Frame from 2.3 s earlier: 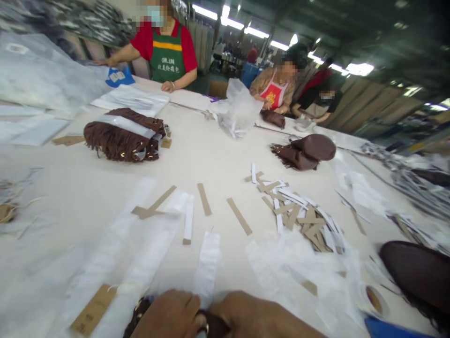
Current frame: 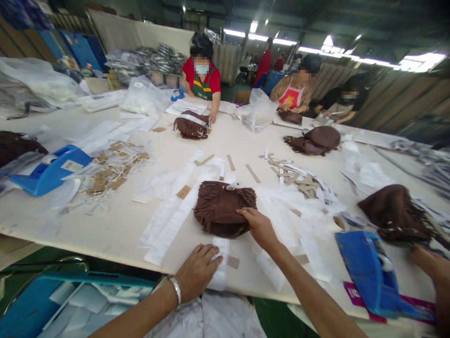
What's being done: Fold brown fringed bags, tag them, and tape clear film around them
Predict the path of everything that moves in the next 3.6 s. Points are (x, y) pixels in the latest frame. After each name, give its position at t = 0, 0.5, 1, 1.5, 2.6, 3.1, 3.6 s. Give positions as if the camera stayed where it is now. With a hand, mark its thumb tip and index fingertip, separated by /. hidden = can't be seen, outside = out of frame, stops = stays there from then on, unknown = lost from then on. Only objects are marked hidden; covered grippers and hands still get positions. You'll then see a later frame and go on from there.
left hand: (214, 269)/(224, 259) (219, 244)/(229, 234) (210, 229)/(222, 218) (191, 225)/(213, 210) (200, 224)/(209, 210) (200, 220)/(208, 211) (198, 217)/(207, 208)
right hand: (250, 220)/(237, 211) (250, 231)/(234, 212) (245, 231)/(231, 221) (262, 226)/(258, 223) unknown

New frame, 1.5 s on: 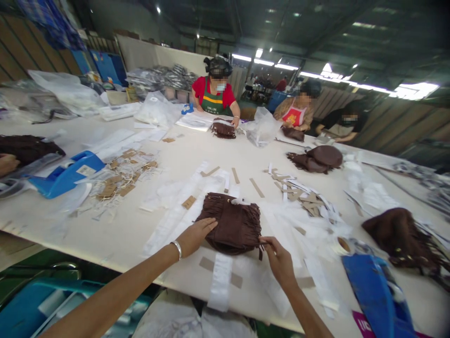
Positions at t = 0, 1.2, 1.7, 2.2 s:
left hand: (195, 238)/(218, 224) (204, 237)/(214, 224) (205, 233)/(212, 224) (203, 230)/(212, 221)

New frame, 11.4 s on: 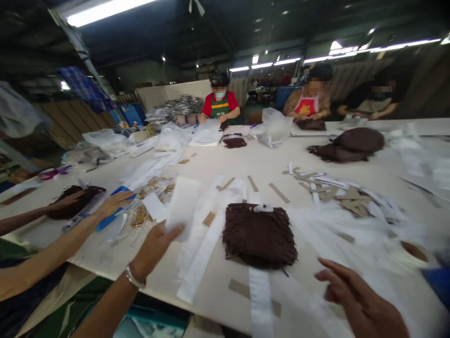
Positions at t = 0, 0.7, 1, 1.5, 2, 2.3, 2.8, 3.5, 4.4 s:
brown fringed bag: (258, 235) (267, 239) (264, 232) (257, 228) (258, 229) (262, 229) (260, 232) (253, 228) (255, 228)
white foam sheet: (183, 207) (247, 286) (267, 268) (260, 257) (272, 262) (278, 265) (276, 266) hidden (257, 260)
left hand: (185, 226)/(186, 230) (256, 256)/(258, 241) (235, 242)/(254, 237) (224, 239)/(246, 235) (257, 255)/(268, 240) (250, 255)/(266, 251) (252, 263)/(266, 254) (258, 264)/(262, 254) (227, 241)/(233, 235)
right hand: (316, 286)/(310, 263) (254, 290)/(251, 292) (264, 269)/(265, 275) (255, 258)/(257, 265) (258, 258)/(257, 266) (263, 261)/(262, 269) (259, 262)/(259, 275) (266, 257)/(255, 244) (234, 214)/(233, 214)

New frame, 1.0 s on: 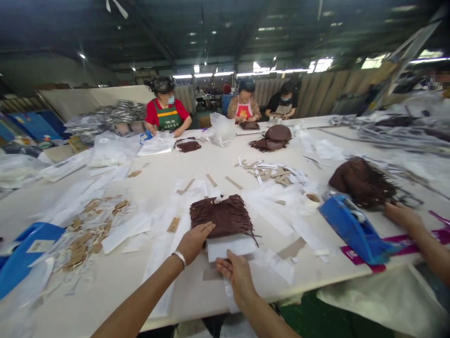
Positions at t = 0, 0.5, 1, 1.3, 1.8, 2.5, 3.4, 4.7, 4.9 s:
brown fringed bag: (221, 217) (216, 215) (216, 215) (220, 215) (219, 218) (212, 217) (215, 216) (213, 210) (214, 211)
white foam sheet: (231, 247) (224, 241) (234, 240) (239, 241) (238, 243) hidden (223, 245) stops
left hand: (200, 236)/(215, 225) (189, 238)/(209, 226) (219, 238)/(226, 222) (215, 242)/(227, 233) (218, 248)/(228, 235) (223, 247)/(225, 237) (193, 238)/(197, 231) (193, 240)/(197, 230) (195, 240)/(199, 237)
right hand: (227, 247)/(229, 253) (218, 242)/(222, 248) (221, 241)/(223, 248) (225, 241)/(226, 250) (223, 244)/(225, 256) (227, 237)/(217, 230) (195, 211)/(195, 212) (192, 199)/(194, 201) (193, 199)/(194, 201)

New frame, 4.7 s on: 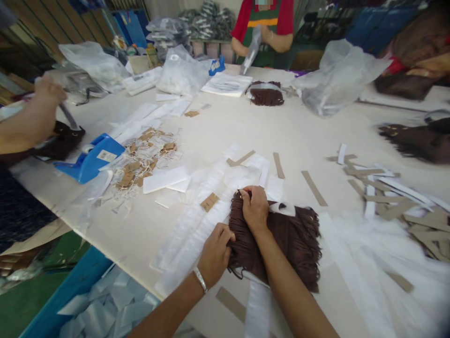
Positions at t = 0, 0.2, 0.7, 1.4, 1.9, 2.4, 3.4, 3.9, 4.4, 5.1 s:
brown fringed bag: (276, 242) (272, 243) (274, 232) (281, 243) (286, 248) (293, 249) (286, 245) (278, 243) (279, 245) (275, 245)
white foam sheet: (255, 279) (255, 279) (255, 279) (255, 279) (311, 314) outside outside hidden hidden hidden
left hand: (224, 249)/(234, 242) (226, 250)/(234, 251) (249, 267)/(261, 251) (265, 287)/(269, 269) (289, 298)/(292, 285) (314, 303)/(297, 275) (292, 278)/(292, 276) (286, 278)/(315, 275) (287, 283)/(316, 278) (285, 301)/(314, 276)
right hand: (244, 191)/(245, 193) (246, 190)/(246, 193) (249, 186)/(251, 188) (301, 313)/(317, 285) (314, 308)/(341, 286) (330, 291)/(327, 284) (323, 289)/(321, 281) (320, 293)/(318, 276) unknown

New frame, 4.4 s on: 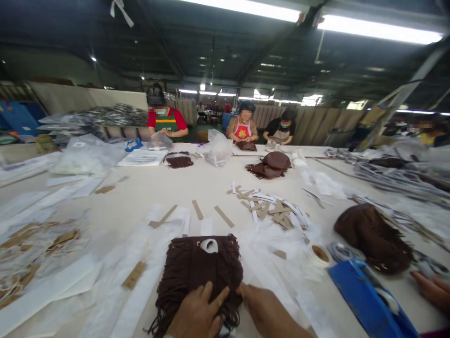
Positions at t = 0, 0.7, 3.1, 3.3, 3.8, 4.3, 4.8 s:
left hand: (215, 315)/(228, 289) (209, 333)/(220, 287) (210, 307)/(208, 265) stops

